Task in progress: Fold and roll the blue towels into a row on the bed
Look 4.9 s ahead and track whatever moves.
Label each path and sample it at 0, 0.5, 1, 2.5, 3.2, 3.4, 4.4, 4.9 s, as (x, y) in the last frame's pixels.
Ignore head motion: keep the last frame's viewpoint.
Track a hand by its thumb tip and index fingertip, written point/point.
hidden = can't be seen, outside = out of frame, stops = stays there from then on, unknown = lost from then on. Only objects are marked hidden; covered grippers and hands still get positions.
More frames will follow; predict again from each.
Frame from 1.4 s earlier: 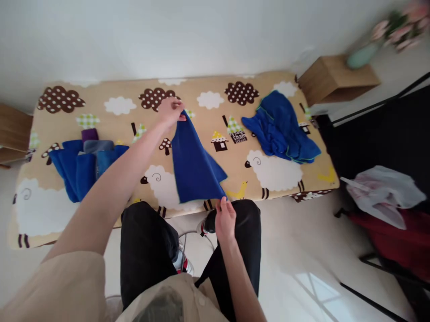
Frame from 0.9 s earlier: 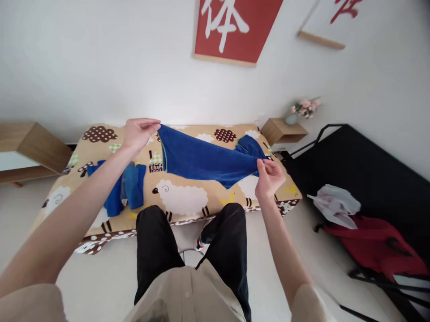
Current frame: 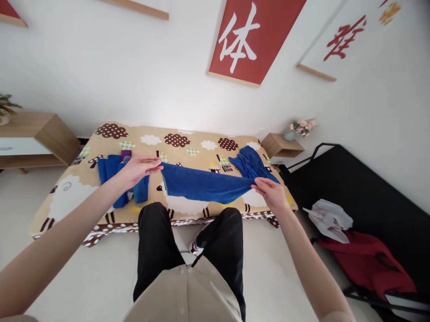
blue towel with green trim: (205, 185) (201, 186) (196, 153) (191, 186) (191, 187) (192, 187) (191, 180) (191, 180)
left hand: (163, 163)/(160, 160) (169, 166)/(166, 164) (167, 149)/(164, 146) (166, 198)/(163, 195) (174, 168)/(172, 168) (174, 168)/(172, 168) (181, 170)/(178, 164) (191, 195)/(193, 188)
right hand: (255, 181)/(257, 179) (235, 175)/(238, 175) (227, 159)/(229, 162) (210, 194)/(215, 195) (212, 172)/(213, 175) (214, 171)/(214, 174) (202, 170)/(204, 166) (194, 186)/(191, 179)

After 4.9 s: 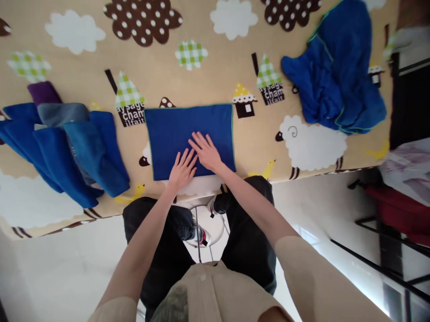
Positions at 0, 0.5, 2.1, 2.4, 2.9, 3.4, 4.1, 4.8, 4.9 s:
blue towel with green trim: (190, 139) (191, 145) (193, 153) (192, 160) (193, 156) (192, 151) (191, 157) stops
left hand: (195, 168)/(198, 155) (157, 179)/(157, 174) unknown
right hand: (198, 151)/(190, 138) (225, 172)/(222, 164) (232, 178)/(232, 176) (229, 183)/(229, 179) (235, 178)/(232, 173) (232, 167)/(233, 168) (230, 169)/(232, 170) (233, 171)/(236, 170) (233, 171)/(235, 170)

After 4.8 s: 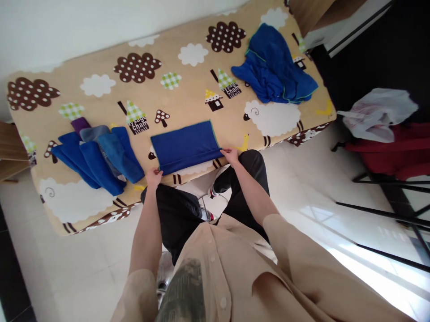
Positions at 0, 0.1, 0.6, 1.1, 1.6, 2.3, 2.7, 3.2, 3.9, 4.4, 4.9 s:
left hand: (162, 171)/(160, 169) (162, 172)/(161, 169) (161, 170)/(160, 170) (162, 173)/(160, 172) (162, 173)/(161, 173) (175, 176)/(174, 166) (170, 175)/(172, 164) (167, 177)/(172, 169) (168, 173)/(168, 170) (162, 169)/(161, 168) (162, 168)/(160, 168)
right hand: (220, 150)/(222, 149) (219, 150)/(222, 149) (219, 149)/(221, 149) (219, 151)/(221, 149) (219, 151)/(221, 149) (213, 164)/(206, 156) (216, 159)/(212, 151) (220, 157)/(214, 153) (220, 157)/(216, 152) (217, 149)/(219, 148) (219, 152)/(221, 151)

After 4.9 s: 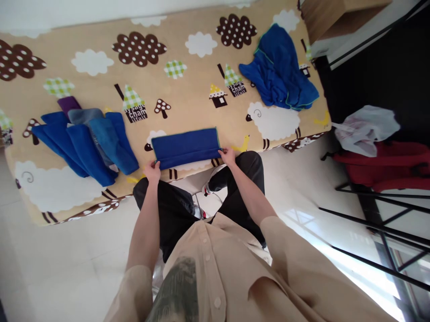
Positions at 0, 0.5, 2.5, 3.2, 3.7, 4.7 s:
left hand: (158, 162)/(156, 161) (159, 163)/(156, 159) (156, 160)/(156, 159) (168, 166)/(169, 155) (160, 163)/(162, 153) (156, 154)/(156, 157)

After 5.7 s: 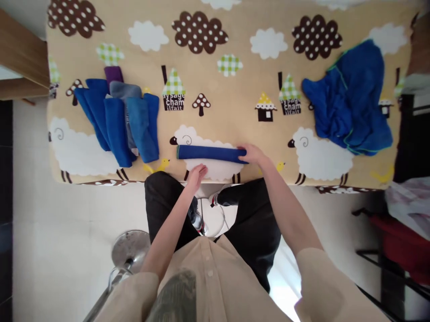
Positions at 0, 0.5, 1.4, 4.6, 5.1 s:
blue towel with green trim: (211, 154) (207, 151) (162, 127) hidden (152, 122)
blue towel with green trim: (363, 97) (363, 97) (363, 97) (392, 96) outside
left hand: (201, 164)/(201, 164) (190, 139)/(185, 140) (141, 139)/(138, 123) unknown
right hand: (239, 158)/(235, 149) (236, 164)/(234, 156) (148, 155)/(154, 148) (339, 136)/(342, 133) outside/(407, 136)

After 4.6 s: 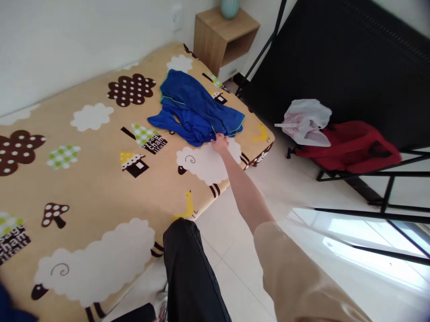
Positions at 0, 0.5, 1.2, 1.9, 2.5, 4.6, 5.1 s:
blue towel with green trim: (202, 106) (215, 116) hidden hidden hidden hidden hidden
right hand: (213, 140)/(214, 135) (228, 135)/(221, 134) outside outside unknown

